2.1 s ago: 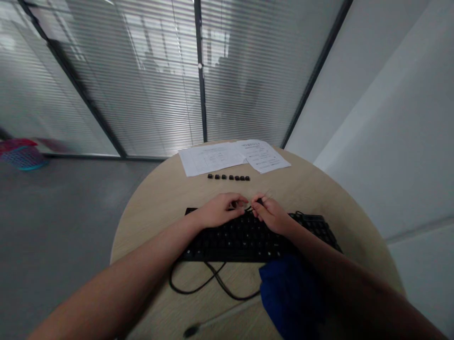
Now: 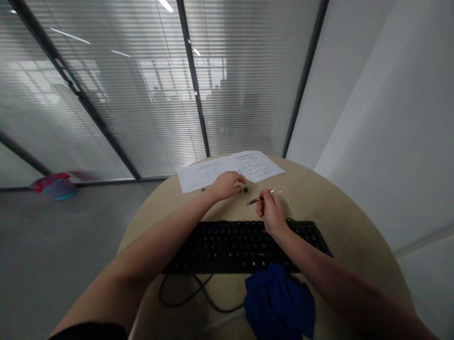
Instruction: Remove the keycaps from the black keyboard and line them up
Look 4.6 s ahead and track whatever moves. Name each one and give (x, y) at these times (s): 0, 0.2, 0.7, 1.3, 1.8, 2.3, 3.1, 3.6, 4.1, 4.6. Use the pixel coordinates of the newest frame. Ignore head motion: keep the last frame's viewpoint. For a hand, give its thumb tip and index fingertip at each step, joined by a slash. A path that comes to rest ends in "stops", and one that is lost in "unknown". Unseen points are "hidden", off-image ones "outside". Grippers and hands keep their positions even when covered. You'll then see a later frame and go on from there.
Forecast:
keycap puller: (261, 198) (249, 208) (246, 214) (253, 205) (267, 189) (263, 193) (257, 199) (254, 214) (248, 219) (257, 213)
black keycap: hidden hidden hidden (243, 213) (239, 202) (250, 187) stops
left hand: (239, 190)/(244, 187) (235, 210)/(237, 213) (236, 218)/(236, 222) (241, 213)/(242, 209) (239, 203)/(240, 202) (250, 191)/(252, 190) (241, 211)/(242, 214) (237, 228)/(235, 232) (234, 231)/(232, 235) (237, 228)/(238, 232)
right hand: (263, 190)/(260, 199) (242, 209)/(244, 214) (238, 219)/(241, 223) (251, 197)/(253, 206) (265, 182)/(264, 189) unknown

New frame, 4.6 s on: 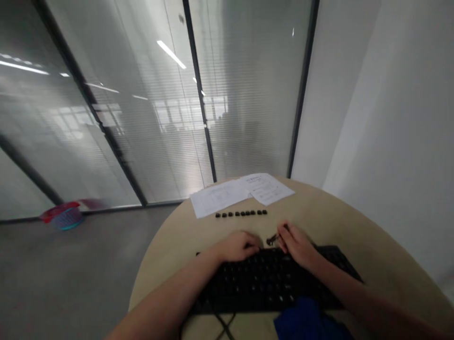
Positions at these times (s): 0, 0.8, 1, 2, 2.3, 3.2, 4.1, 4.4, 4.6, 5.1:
keycap puller: (279, 235) (292, 218) (314, 204) (297, 219) (299, 217) (284, 236) (289, 230) (295, 223) (297, 222) (304, 216)
black keycap: (270, 242) (264, 224) (273, 209) stops
black keycap: hidden hidden hidden hidden hidden hidden (279, 243) (277, 244) (279, 247) (271, 234)
left hand: (258, 253)/(259, 258) (265, 227)/(265, 225) (270, 211)/(271, 210) (268, 217)/(269, 217) (270, 240)/(270, 243) (269, 251)/(270, 250) (276, 249)/(276, 246) (276, 247)/(279, 248) (276, 251)/(282, 250) (272, 241)/(271, 238)
right hand: (275, 230)/(277, 241) (288, 215)/(288, 221) (311, 198)/(306, 204) (293, 214)/(294, 222) (294, 210)/(298, 220) (278, 243)/(281, 247) (284, 225)/(288, 234) (294, 216)/(296, 224) (296, 213)/(297, 223) (305, 206)/(304, 216)

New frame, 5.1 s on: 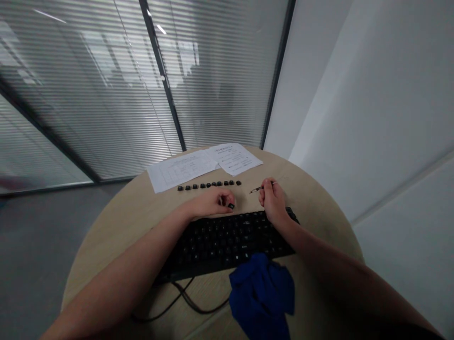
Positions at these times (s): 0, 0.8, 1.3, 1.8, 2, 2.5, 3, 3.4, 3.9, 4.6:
keycap puller: (263, 187) (275, 181) (273, 181) (273, 181) (273, 181) (273, 181) (268, 181) (248, 202) (248, 206) (253, 199)
black keycap: (231, 206) (242, 178) stops
left hand: (231, 213)/(231, 209) (242, 181)/(244, 178) (242, 185)/(242, 180) (236, 184)/(239, 178) (235, 184)/(239, 178) (240, 184)/(244, 178) (238, 192)/(241, 186) (229, 227)/(235, 225) (230, 226)/(233, 227) (236, 216)/(238, 209)
right hand: (265, 177)/(264, 187) (277, 176)/(273, 182) (273, 178)/(272, 182) (274, 178)/(271, 182) (273, 178)/(271, 182) (273, 178)/(271, 182) (270, 175)/(268, 180) (243, 198)/(249, 204) (241, 214)/(244, 216) (248, 196)/(250, 203)

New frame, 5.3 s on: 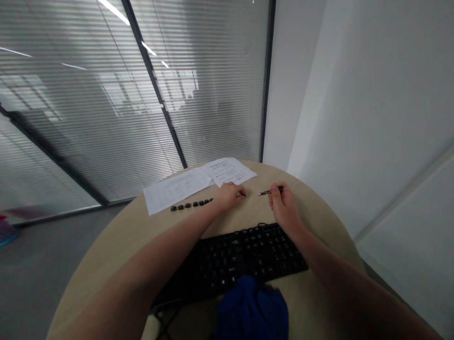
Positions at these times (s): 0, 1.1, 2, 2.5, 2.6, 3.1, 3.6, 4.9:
keycap puller: (275, 191) (247, 218) (245, 225) (257, 204) (258, 203) (271, 191) (279, 185) (252, 214)
black keycap: hidden hidden hidden (243, 213) (244, 210) (242, 204) (250, 195) (244, 197)
left hand: (241, 197)/(243, 195) (240, 206)/(241, 207) (241, 205)/(243, 207) (245, 205)/(246, 207) (247, 211)/(248, 209) (242, 206)/(241, 205) (249, 198)/(250, 196) (238, 227)/(240, 230)
right hand: (272, 186)/(271, 191) (238, 222)/(243, 227) (238, 233)/(243, 234) (255, 197)/(259, 205) (255, 196)/(259, 205) (266, 186)/(267, 192) (276, 182)/(274, 186) (246, 217)/(249, 223)

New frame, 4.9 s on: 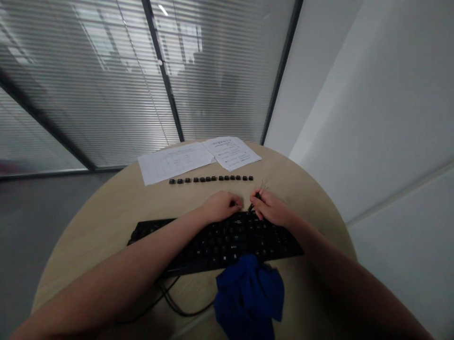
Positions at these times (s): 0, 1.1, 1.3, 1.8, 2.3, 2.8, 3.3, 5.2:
keycap puller: (257, 196) (260, 195) (260, 193) (290, 174) (294, 172) (294, 172) (293, 173) (269, 200)
black keycap: hidden (246, 206) (247, 203) (255, 175) stops
left hand: (239, 208)/(240, 211) (242, 203)/(244, 201) (246, 209)/(248, 205) (252, 179)/(254, 175) (253, 179)/(255, 175) (249, 178)/(251, 173) (252, 177)/(253, 170) (194, 235)/(205, 216)
right hand: (250, 199)/(252, 205) (256, 190)/(259, 197) (255, 190)/(257, 198) (287, 170)/(284, 174) (290, 168)/(286, 173) (289, 168)/(286, 173) (289, 168)/(286, 173) (268, 194)/(267, 202)

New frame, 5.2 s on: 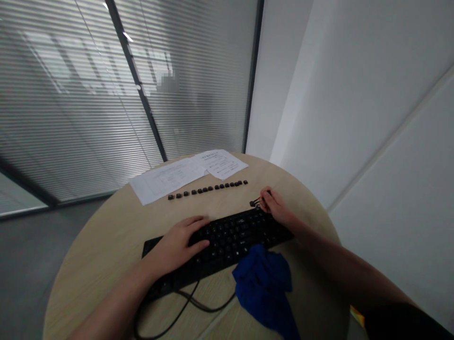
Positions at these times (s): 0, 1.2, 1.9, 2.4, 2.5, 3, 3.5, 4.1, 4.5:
keycap puller: (265, 196) (240, 222) hidden hidden hidden (264, 191) (264, 195) (264, 198) (272, 196)
black keycap: (253, 203) (225, 227) (248, 181) stops
left hand: (206, 239)/(212, 221) (233, 225)/(233, 225) (212, 228)/(210, 227) (213, 227)/(212, 223) (213, 227)/(211, 224) (215, 230)/(213, 222) (216, 229)/(213, 216) stops
right hand: (263, 191)/(263, 199) (232, 229)/(229, 225) (253, 183)/(250, 181) (254, 182)/(250, 177) (256, 171)/(255, 171) (265, 189)/(265, 189) unknown

